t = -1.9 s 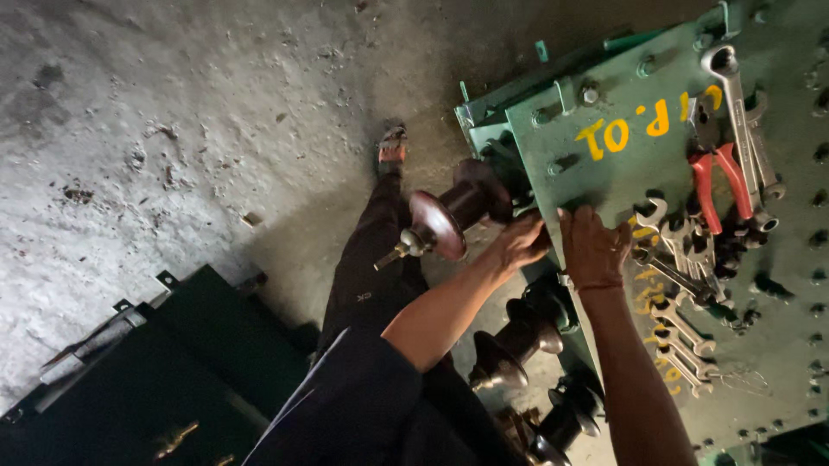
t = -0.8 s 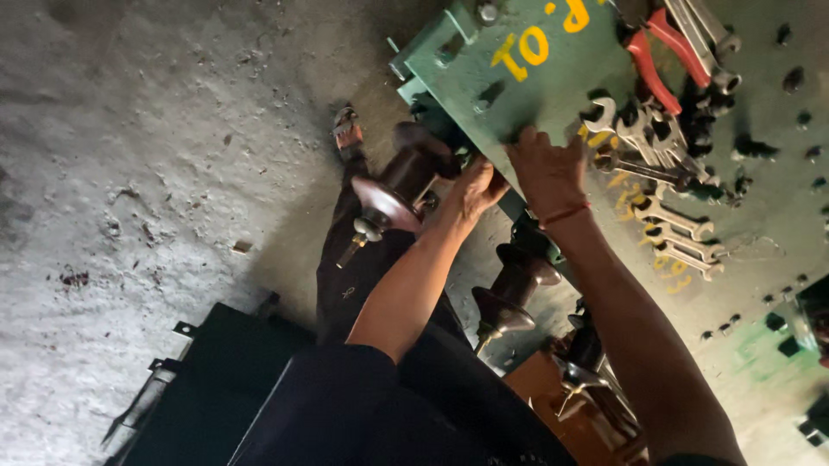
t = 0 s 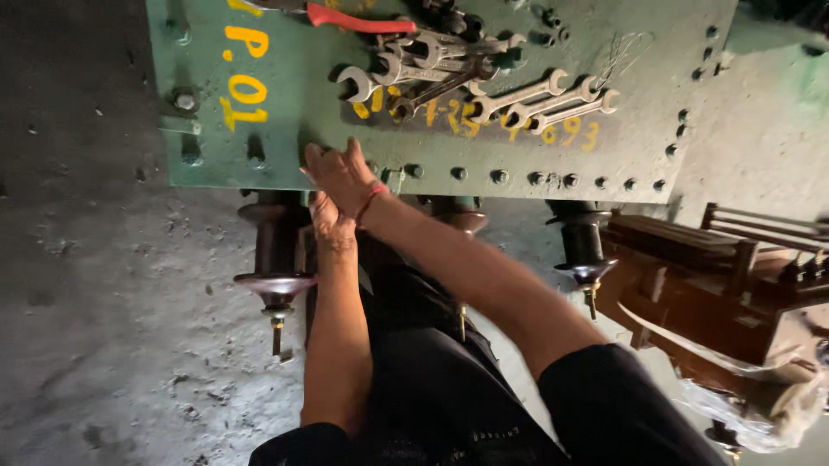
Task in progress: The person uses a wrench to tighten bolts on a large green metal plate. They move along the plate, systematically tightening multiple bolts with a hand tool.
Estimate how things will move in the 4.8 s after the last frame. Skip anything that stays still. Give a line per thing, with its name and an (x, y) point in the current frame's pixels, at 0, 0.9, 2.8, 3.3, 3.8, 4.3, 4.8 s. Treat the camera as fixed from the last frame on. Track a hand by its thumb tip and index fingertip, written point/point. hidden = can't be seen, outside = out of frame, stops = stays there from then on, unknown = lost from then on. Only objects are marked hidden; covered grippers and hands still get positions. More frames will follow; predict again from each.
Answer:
left hand: (313, 178)/(324, 159) (234, 190)/(226, 164) (210, 324)/(215, 318) (196, 299)/(197, 294) outside (3, 171)/(6, 158) outside
right hand: (309, 172)/(314, 151) (535, 27)/(555, 8) unknown

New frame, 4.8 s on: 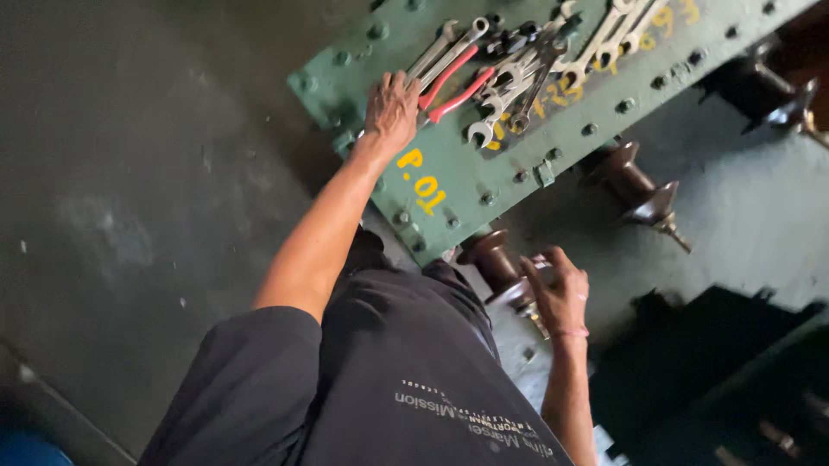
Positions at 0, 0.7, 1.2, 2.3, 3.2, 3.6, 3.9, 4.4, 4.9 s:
long silver double-ended ring wrench: (434, 70) (412, 60) (401, 234) (460, 364) (309, 248) (313, 162) (354, 135) (367, 122) (386, 153)
silver open-ended wrench: (426, 57) (416, 47) hidden (335, 245) (277, 125) (259, 87) hidden hidden hidden
left hand: (410, 101)/(415, 79) (407, 71)/(409, 54) (395, 228)/(399, 223) (346, 229)/(358, 218) (298, 69)/(323, 74) (299, 58)/(316, 81) (317, 77)/(325, 82) (321, 71)/(321, 78) (285, 58)/(304, 66)
right hand: (520, 261)/(535, 255) (391, 279)/(404, 287) (410, 240)/(416, 234) (472, 345)/(464, 341) (321, 243)/(306, 254) (314, 151)/(313, 174) (336, 112)/(356, 138) (338, 98)/(360, 138) (370, 127)/(380, 164)

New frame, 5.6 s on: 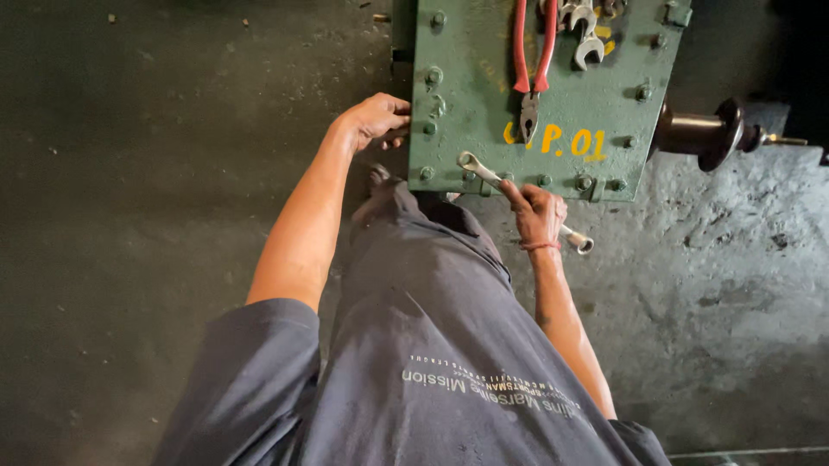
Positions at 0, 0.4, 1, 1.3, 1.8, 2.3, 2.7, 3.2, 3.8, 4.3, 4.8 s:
long silver double-ended ring wrench: (523, 199) (492, 184) (493, 169) (482, 183) (501, 163) (509, 151) (519, 129) (442, 208) (526, 117) (519, 152) (518, 161)
left hand: (413, 122)/(421, 124) (415, 129)/(426, 125) (414, 115)/(427, 121) (443, 125)/(426, 127) (447, 127)/(439, 124) (443, 129)/(438, 127) (446, 125)/(438, 128) (446, 125)/(440, 132) (446, 122)/(440, 124) (446, 120)/(445, 123) (445, 126)/(439, 127)
right hand: (503, 182)/(517, 207) (470, 163)/(486, 191) (464, 155)/(489, 178) (465, 164)/(480, 191) (472, 155)/(487, 181) (481, 150)/(515, 169) (503, 133)/(546, 146) (446, 212)/(438, 240) (507, 127)/(551, 135) (486, 162)/(529, 176) (500, 162)/(533, 185)

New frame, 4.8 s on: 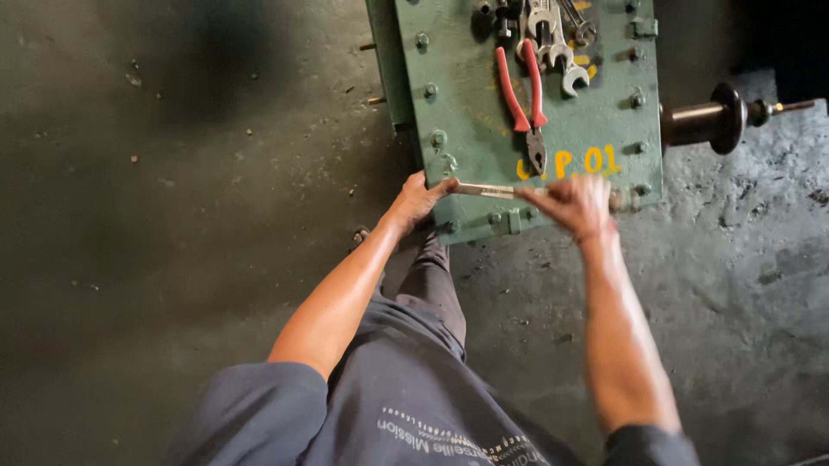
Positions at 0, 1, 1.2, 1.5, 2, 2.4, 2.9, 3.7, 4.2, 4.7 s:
long silver double-ended ring wrench: (534, 194) (526, 208) (485, 254) (531, 197) (531, 181) (531, 201) (524, 193) (500, 150) (494, 182) (492, 193)
left hand: (456, 180)/(450, 182) (456, 173)/(451, 180) (452, 177)/(450, 181) (452, 184)/(447, 185) (454, 178)/(451, 180) (457, 171)/(454, 170) (413, 160)/(419, 151) (437, 122)/(429, 123) (439, 116)/(435, 123) (452, 128)/(434, 139)
right hand: (517, 199)/(555, 212) (503, 213)/(547, 231) (488, 256)/(501, 279) (512, 200)/(552, 213) (512, 186)/(554, 191) (510, 194)/(549, 207) (505, 190)/(536, 203) (478, 151)/(505, 169) (468, 164)/(489, 188) (468, 167)/(481, 192)

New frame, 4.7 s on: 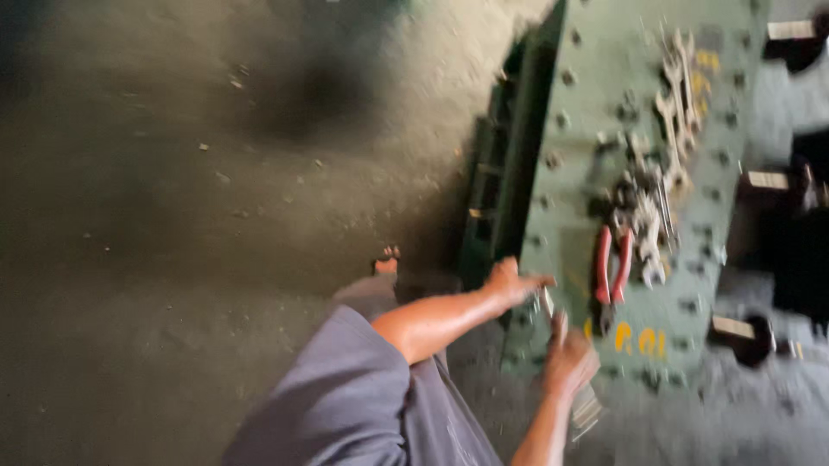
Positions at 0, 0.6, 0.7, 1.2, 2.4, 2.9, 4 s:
long silver double-ended ring wrench: (565, 349) (580, 341) (586, 329) (526, 348) (545, 352) (582, 344) (613, 301)
right hand: (551, 320)/(552, 342) (554, 313)/(558, 337) (554, 311)/(558, 339) (549, 312)/(544, 331) (564, 323)/(554, 348) (557, 312)/(566, 343) (599, 314)/(632, 322)

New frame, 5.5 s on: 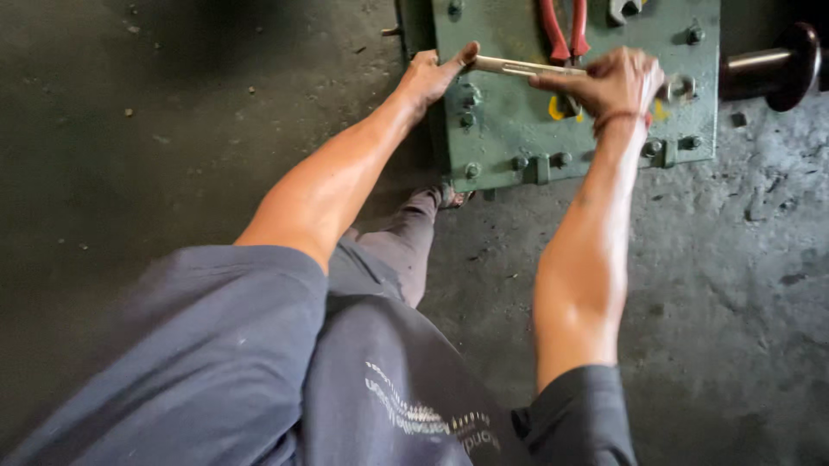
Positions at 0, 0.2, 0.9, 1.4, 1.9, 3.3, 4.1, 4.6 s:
long silver double-ended ring wrench: (570, 75) (562, 99) (543, 30) (515, 60) (487, 77) (537, 46) (544, 40) (456, 85)
left hand: (476, 57)/(467, 72) (469, 63)/(467, 77) (433, 23)/(443, 26) (435, 29)/(448, 29) (437, 29)/(453, 25) (434, 20)/(447, 25) (436, 23)/(445, 29) (439, 35)/(450, 37)
right hand: (542, 88)/(596, 96) (538, 106)/(586, 121) (524, 22)/(555, 44) (501, 47)/(525, 81) (485, 57)/(469, 107) (503, 33)/(533, 66) (506, 32)/(540, 62) (455, 72)/(451, 93)

